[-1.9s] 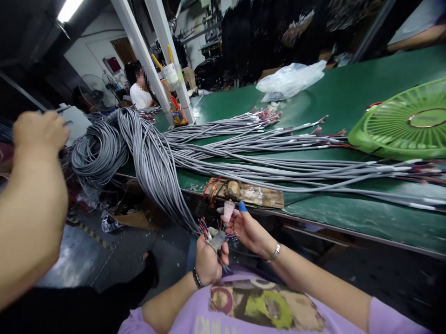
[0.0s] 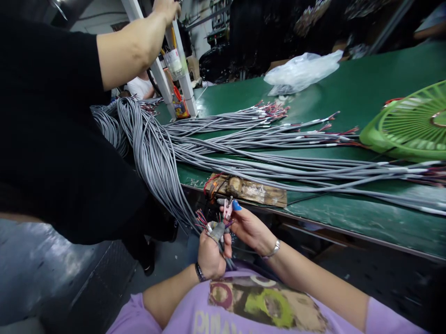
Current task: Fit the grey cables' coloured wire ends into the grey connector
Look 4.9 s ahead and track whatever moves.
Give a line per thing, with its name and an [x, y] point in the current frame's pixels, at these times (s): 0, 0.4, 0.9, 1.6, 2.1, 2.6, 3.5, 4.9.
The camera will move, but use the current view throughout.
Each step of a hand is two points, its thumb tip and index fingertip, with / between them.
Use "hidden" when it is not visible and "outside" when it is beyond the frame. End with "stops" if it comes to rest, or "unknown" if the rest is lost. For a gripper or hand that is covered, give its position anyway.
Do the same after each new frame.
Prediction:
bunch of grey cables with coloured wire ends: [216, 229] [217, 231] [215, 237] [219, 240] [220, 231] [220, 231] [215, 237] [221, 243]
left hand: [223, 222]/[221, 231] [224, 223]/[223, 232] [220, 228]/[220, 237] [226, 233]/[230, 247] [226, 226]/[227, 233] [225, 225]/[227, 231] [220, 230]/[224, 240] [232, 237]/[232, 249]
right hand: [232, 203]/[226, 205] [230, 203]/[226, 205] [241, 207]/[228, 216] [229, 233]/[229, 236] [236, 202]/[228, 212] [234, 200]/[228, 209] [228, 230]/[232, 236] [226, 232]/[229, 237]

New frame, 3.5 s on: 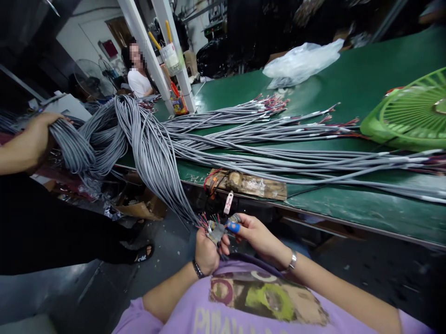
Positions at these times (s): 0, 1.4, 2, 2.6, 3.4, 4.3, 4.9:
bunch of grey cables with coloured wire ends: [216, 231] [222, 237] [215, 227] [219, 226] [222, 235] stops
left hand: [221, 224]/[225, 234] [233, 231]/[233, 242] [220, 222]/[223, 228] [224, 220]/[225, 227] [230, 229]/[230, 238] [230, 228]/[231, 242] [232, 229]/[232, 244]
right hand: [229, 224]/[232, 230] [226, 226]/[229, 231] [234, 197]/[228, 210] [229, 196]/[225, 201] [232, 230]/[234, 234] [234, 228]/[236, 232] [236, 230]/[237, 233]

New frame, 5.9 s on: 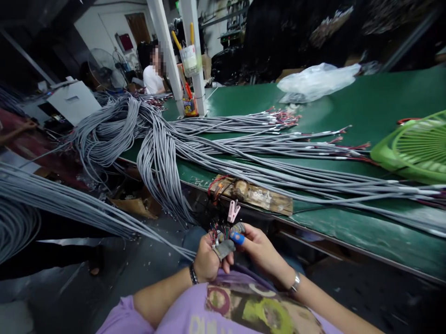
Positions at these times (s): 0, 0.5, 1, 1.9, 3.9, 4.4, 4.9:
bunch of grey cables with coloured wire ends: [222, 244] [217, 237] [219, 231] [218, 237] [226, 246] [220, 239] [222, 240]
left hand: [231, 239]/[231, 249] [223, 232]/[226, 246] [226, 225]/[228, 233] [226, 231]/[227, 246] [236, 240]/[238, 243] [228, 234]/[229, 244] [230, 235]/[230, 248]
right hand: [231, 236]/[232, 240] [240, 223]/[239, 236] [243, 203]/[234, 218] [235, 231]/[231, 235] [232, 237]/[233, 243] [230, 231]/[231, 237] [229, 229]/[228, 233]

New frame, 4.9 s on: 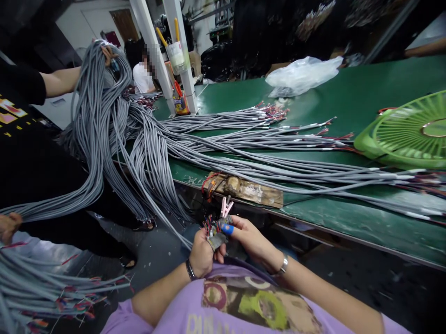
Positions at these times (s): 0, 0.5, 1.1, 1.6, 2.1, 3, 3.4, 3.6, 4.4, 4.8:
left hand: [224, 231]/[224, 244] [222, 230]/[222, 240] [223, 224]/[222, 230] [219, 225]/[221, 233] [222, 222]/[222, 229] [216, 228]/[217, 241] [219, 224]/[219, 229] [220, 224]/[220, 230] [219, 223]/[219, 234] [219, 224]/[219, 234]
right hand: [222, 225]/[222, 229] [234, 212]/[228, 222] [231, 199]/[223, 208] [230, 202]/[224, 206] [229, 201]/[224, 204] [223, 228]/[226, 233] [232, 200]/[224, 209] stops

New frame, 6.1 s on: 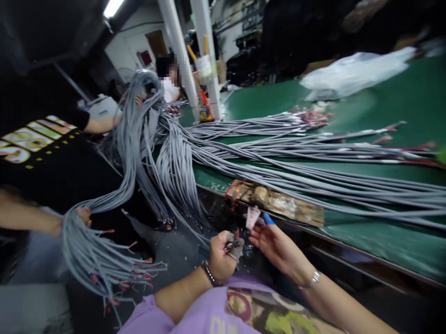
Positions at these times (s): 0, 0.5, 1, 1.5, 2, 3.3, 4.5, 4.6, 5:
bunch of grey cables with coloured wire ends: [235, 246] [234, 242] [238, 243] [252, 262] [253, 263] [245, 255] [238, 247] stops
left hand: [240, 240]/[237, 244] [239, 237]/[245, 240] [246, 242]/[249, 247] [256, 273]/[264, 264] unknown
right hand: [259, 217]/[255, 222] [260, 229]/[257, 229] [255, 235]/[253, 237] [258, 265]/[250, 252] [261, 258]/[255, 250] [246, 240]/[252, 246] [251, 242]/[254, 244] [252, 243]/[255, 245] [258, 234]/[255, 241]

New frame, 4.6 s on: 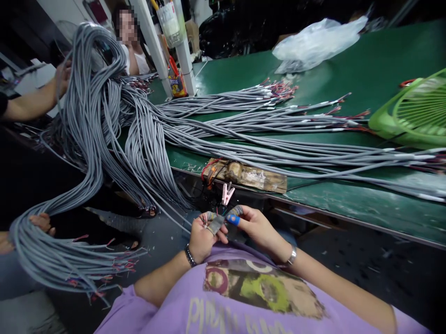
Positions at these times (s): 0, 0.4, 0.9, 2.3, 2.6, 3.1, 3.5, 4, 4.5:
left hand: [223, 216]/[222, 224] [227, 220]/[224, 229] [225, 217]/[224, 231] [224, 211]/[221, 216] stops
right hand: [228, 218]/[231, 220] [233, 209]/[231, 215] [227, 213]/[228, 215] [231, 183]/[223, 193] [235, 183]/[224, 193] [233, 187]/[225, 196] stops

